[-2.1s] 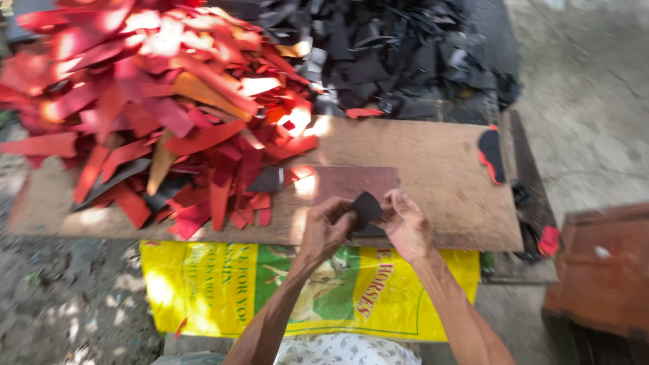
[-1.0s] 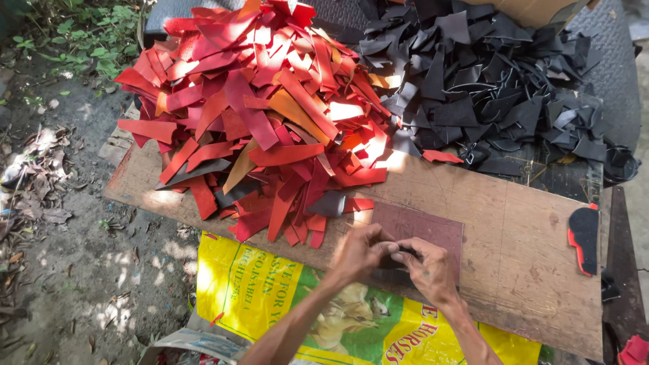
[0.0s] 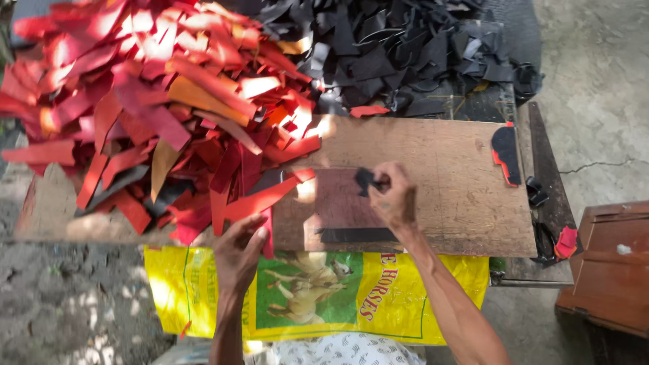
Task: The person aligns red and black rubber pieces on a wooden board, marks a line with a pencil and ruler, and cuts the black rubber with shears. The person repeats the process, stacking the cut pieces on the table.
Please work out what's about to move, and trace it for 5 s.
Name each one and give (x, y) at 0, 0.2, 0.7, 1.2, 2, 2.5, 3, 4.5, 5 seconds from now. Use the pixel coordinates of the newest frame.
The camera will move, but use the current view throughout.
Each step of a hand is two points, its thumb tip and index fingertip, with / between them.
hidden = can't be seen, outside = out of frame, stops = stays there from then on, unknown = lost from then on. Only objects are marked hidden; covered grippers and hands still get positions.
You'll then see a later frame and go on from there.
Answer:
small black rubber piece: (365, 180) (379, 207) (393, 216) (360, 198) (372, 199) (369, 200) (373, 208) (362, 217) (362, 216)
tapered crimson rubber piece: (266, 228) (260, 203) (292, 224) (339, 203) (355, 194) (358, 192) (370, 189) (367, 179) (373, 194)
long red rubber strip: (262, 199) (269, 166) (255, 171) stops
left hand: (263, 230)/(259, 215) (257, 204)/(250, 177) (287, 227)/(287, 211) (343, 213)/(338, 187) (352, 201)/(357, 177) (357, 202)/(351, 175) (364, 212)/(368, 181) (357, 181)/(367, 162) (369, 182)/(377, 182)
right hand: (373, 181)/(376, 176) (383, 207)/(385, 205) (406, 219)/(396, 195) (374, 192)/(378, 188) (368, 213)/(375, 192) (373, 213)/(373, 193) (383, 214)/(381, 202) (368, 230)/(367, 216) (369, 229)/(368, 215)

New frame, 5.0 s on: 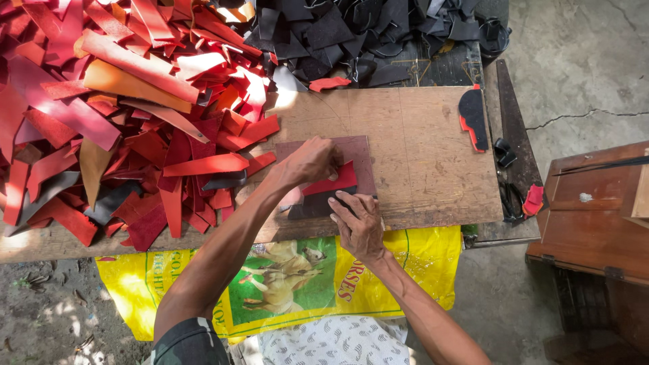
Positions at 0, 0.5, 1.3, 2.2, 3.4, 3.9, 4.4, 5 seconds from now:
small black rubber piece: (327, 203) (325, 202) (327, 202) (319, 211) (328, 214) (338, 208) (336, 220) (327, 209)
tapered crimson rubber piece: (335, 179) (336, 181) (337, 180) (330, 191) (339, 191) (352, 181) (347, 196) (331, 186)
left hand: (331, 166)/(340, 165) (301, 131)/(308, 128) (319, 180)/(322, 176) (270, 197)/(271, 190) (330, 172)/(331, 165) (344, 190)/(338, 177) (332, 212)/(340, 199) (310, 196)/(321, 189)
right hand: (334, 216)/(331, 202) (336, 217)/(332, 201) (337, 217)/(336, 205) (334, 222)/(332, 212) (336, 227)/(339, 218) (341, 221)/(344, 212) (339, 223)/(339, 213) (329, 226)/(333, 214)

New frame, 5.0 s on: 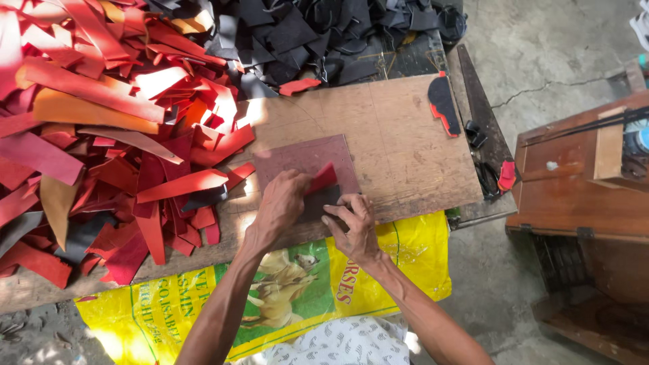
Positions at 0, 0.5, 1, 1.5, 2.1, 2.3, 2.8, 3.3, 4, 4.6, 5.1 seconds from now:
small black rubber piece: (320, 202) (321, 196) (330, 180) (332, 181) (321, 195) (319, 197) (317, 199) (311, 212) (317, 175) (319, 170) (351, 159)
tapered crimson rubber piece: (322, 178) (327, 171) (341, 153) (323, 164) (315, 168) (315, 168) (315, 168) (315, 168) (315, 168) (311, 158) (353, 142)
left hand: (301, 191)/(311, 183) (318, 204)/(317, 186) (328, 180)/(335, 176) (327, 189)/(314, 173) (311, 198)/(318, 194) (314, 197)/(315, 186) (313, 205)/(313, 192) (301, 204)/(302, 215) (315, 188)/(314, 175) (324, 192)/(320, 167) (324, 188)/(305, 164)
right hand: (325, 219)/(327, 207) (324, 183)/(323, 180) (345, 185)/(339, 176) (339, 184)/(345, 185) (336, 197)/(331, 189) (326, 187)/(320, 183) (317, 192)/(315, 186) (309, 212)/(313, 207) (344, 181)/(342, 170) (329, 181)/(334, 162) (359, 163)/(372, 150)

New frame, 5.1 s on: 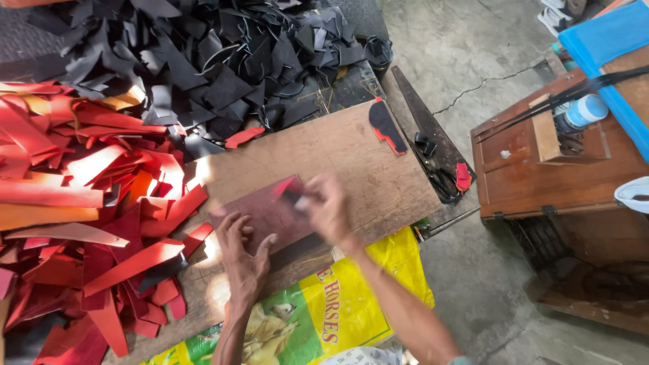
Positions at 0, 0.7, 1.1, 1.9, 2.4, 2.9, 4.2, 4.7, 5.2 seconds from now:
small black rubber piece: (295, 199) (371, 116) (368, 131) stops
tapered crimson rubber piece: (288, 187) (377, 107) (378, 123) stops
triangular black rubber piece: hidden hidden hidden hidden hidden hidden (257, 247) (262, 249) (274, 254)
tapered orange-red rubber piece: hidden hidden hidden hidden hidden hidden (122, 248) (203, 284) (230, 260)
left hand: (273, 235)/(248, 216) (258, 233)/(247, 217) (247, 248)/(242, 237) (40, 210)/outside (33, 197)/outside outside (127, 267)/(121, 245) (189, 273)/(176, 257) (231, 279)/(220, 251)
right hand: (304, 200)/(313, 186) (378, 129)/(382, 120) (335, 172)/(337, 169) (292, 94)/(308, 75) (176, 51)/(188, 25) (176, 110)/(173, 87) (271, 266)/(269, 239) (275, 262)/(272, 235) (296, 247)/(277, 232)

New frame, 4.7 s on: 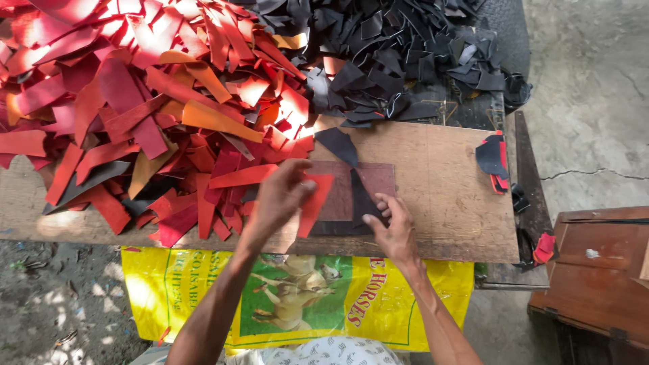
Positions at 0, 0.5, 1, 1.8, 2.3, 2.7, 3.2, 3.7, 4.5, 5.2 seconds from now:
triangular black rubber piece: (363, 202) (377, 209) (372, 205) (375, 218) (364, 211) (366, 212) (367, 205) (377, 221) (377, 221) (359, 147)
tapered orange-red rubber piece: (314, 200) (339, 195) (356, 203) (341, 200) (343, 200) (348, 198) (351, 195) (363, 207) (363, 207) (348, 134)
maroon rectangular pad: (350, 193) (350, 193) (350, 193) (350, 193) (350, 193) (350, 193) (350, 193) (350, 193) (371, 211) (360, 131)
left hand: (311, 185)/(306, 169) (329, 211)/(332, 185) (344, 221)/(348, 184) (331, 218)/(332, 181) (333, 221)/(336, 174) (336, 220)/(334, 174) (336, 211)/(341, 184) (320, 201)/(315, 179) (327, 215)/(322, 212) (336, 147)/(337, 118)
right hand: (368, 217)/(378, 194) (393, 214)/(388, 192) (370, 225)/(381, 190) (387, 234)/(392, 206) (350, 239)/(362, 209) (352, 238)/(357, 206) (358, 224)/(364, 194) (395, 216)/(401, 198) (409, 232)/(416, 221) (349, 163)/(368, 144)

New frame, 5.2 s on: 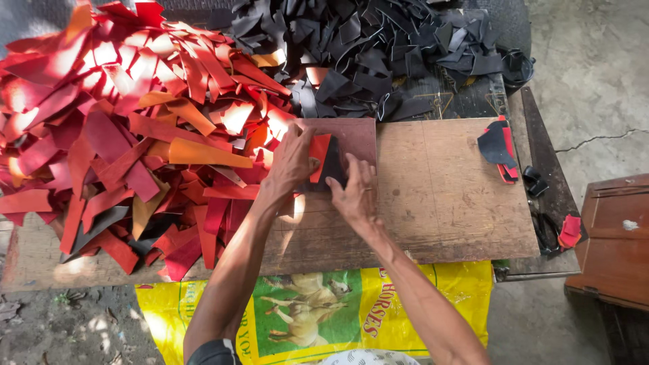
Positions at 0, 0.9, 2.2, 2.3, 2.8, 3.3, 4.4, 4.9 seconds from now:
triangular black rubber piece: (333, 165) (372, 236) stops
tapered orange-red rubber piece: (319, 154) (341, 213) (337, 201) (337, 201) (337, 201) (337, 201) (325, 224) (312, 226)
yellow pencil: hidden hidden (516, 207) (509, 205) (553, 204) (522, 225) (441, 256) (380, 266)
black-handled shears: (545, 228) (545, 228) (545, 228) (545, 228) (545, 228) (523, 229) (432, 228) (438, 233)
left hand: (315, 163)/(311, 133) (329, 206)/(328, 196) (309, 223)/(301, 215) (306, 222)/(298, 216) (283, 229)/(272, 223) (318, 227)/(312, 217) (305, 250)/(309, 235) (307, 241)/(299, 225)
right hand: (330, 177)/(347, 155) (367, 176)/(382, 154) (536, 202)/(533, 199) (517, 200)/(515, 197) (551, 199)/(550, 199) (523, 234)/(534, 224) (423, 257)/(436, 246) (368, 273)/(381, 249)

